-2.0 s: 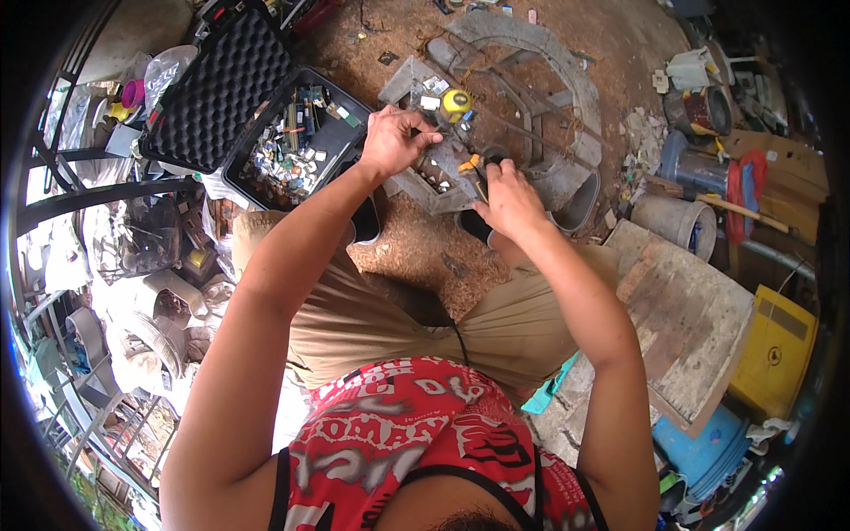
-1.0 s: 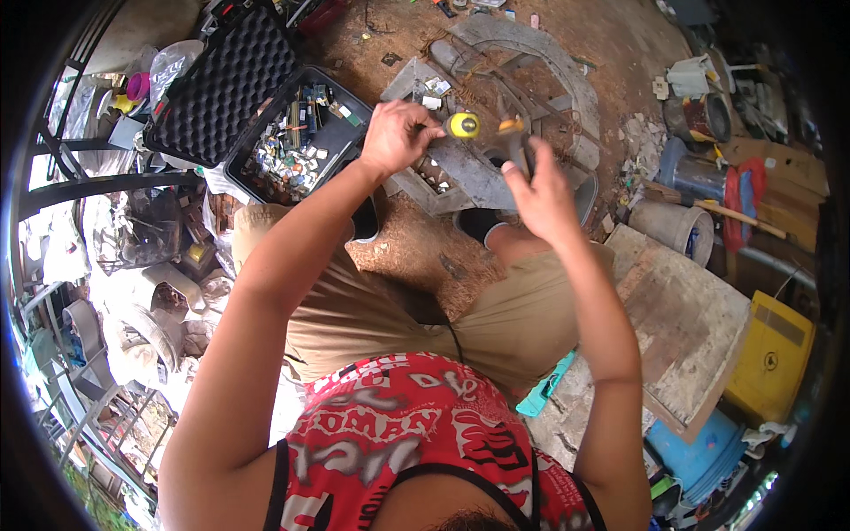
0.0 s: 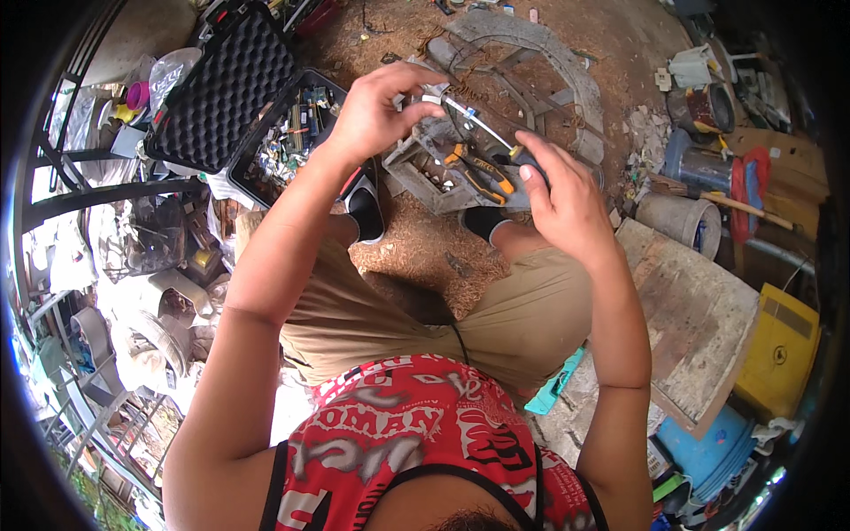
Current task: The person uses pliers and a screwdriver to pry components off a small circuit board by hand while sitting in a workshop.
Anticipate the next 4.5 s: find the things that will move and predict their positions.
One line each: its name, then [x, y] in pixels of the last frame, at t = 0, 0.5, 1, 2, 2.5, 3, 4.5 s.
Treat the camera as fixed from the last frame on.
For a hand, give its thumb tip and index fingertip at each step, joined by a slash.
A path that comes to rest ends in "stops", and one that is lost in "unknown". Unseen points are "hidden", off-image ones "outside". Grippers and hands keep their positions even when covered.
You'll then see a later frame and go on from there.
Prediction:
yellow and black screwdriver: [515, 151] [513, 165] [508, 162] [527, 132] [492, 140] [520, 138] [510, 148]
small circuit board: [432, 98] [435, 105] [427, 96] [445, 98] [434, 92] [391, 67] [413, 60]
left hand: [436, 109]/[437, 89] [438, 107]/[441, 94] [438, 106]/[437, 80] [446, 104]/[456, 77] [434, 92]/[451, 77] [383, 60]/[403, 53] [393, 55]/[418, 47]
right hand: [525, 167]/[524, 138] [522, 181]/[522, 153] [520, 181]/[514, 152] [543, 149]/[525, 121] [508, 167]/[499, 134] [530, 152]/[525, 124] [475, 207]/[487, 162]

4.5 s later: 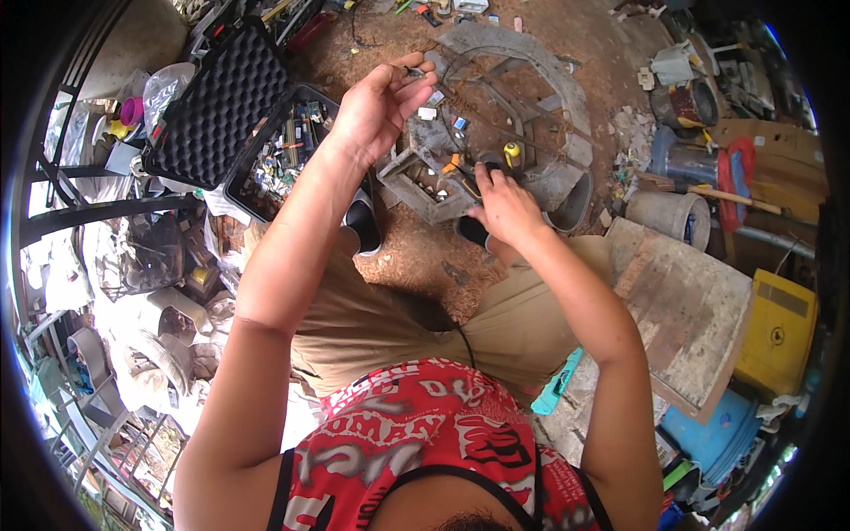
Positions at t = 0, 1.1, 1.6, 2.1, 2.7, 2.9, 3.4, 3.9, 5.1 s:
orange and black pliers: [460, 170] [460, 107] [460, 118] [476, 132] [481, 116] [477, 107] [479, 116] [489, 138] [482, 104]
small circuit board: [413, 72] [411, 85] [413, 89] [424, 122] [417, 89] [421, 91] [428, 97] [440, 116] [435, 78]
left hand: [394, 67]/[417, 59] [392, 79]/[410, 69] [412, 95]/[424, 83] [420, 128]/[440, 112] [409, 94]/[412, 82] [417, 99]/[415, 84] [423, 106]/[425, 88] [431, 113]/[440, 108] [423, 82]/[422, 72]
right hand: [473, 212]/[483, 168] [485, 144]/[484, 116] [486, 145]/[488, 136] [517, 162]/[510, 167] [517, 149]/[504, 125] [517, 144]/[509, 116] [512, 152]/[506, 130] [515, 169]/[504, 175] [518, 135]/[505, 134]

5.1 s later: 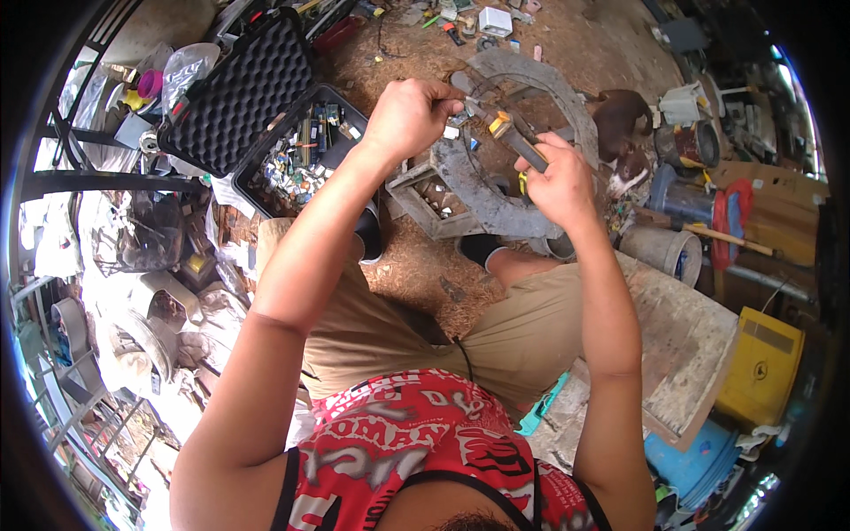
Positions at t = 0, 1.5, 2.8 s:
orange and black pliers: [509, 133] [520, 123] [555, 159]
small circuit board: [469, 102] [471, 89] [453, 78]
left hand: [457, 104]/[457, 94] [470, 94]/[466, 92] [446, 79]/[441, 70]
right hand: [538, 167]/[526, 164] [533, 169]/[537, 136] [571, 189]/[575, 179]

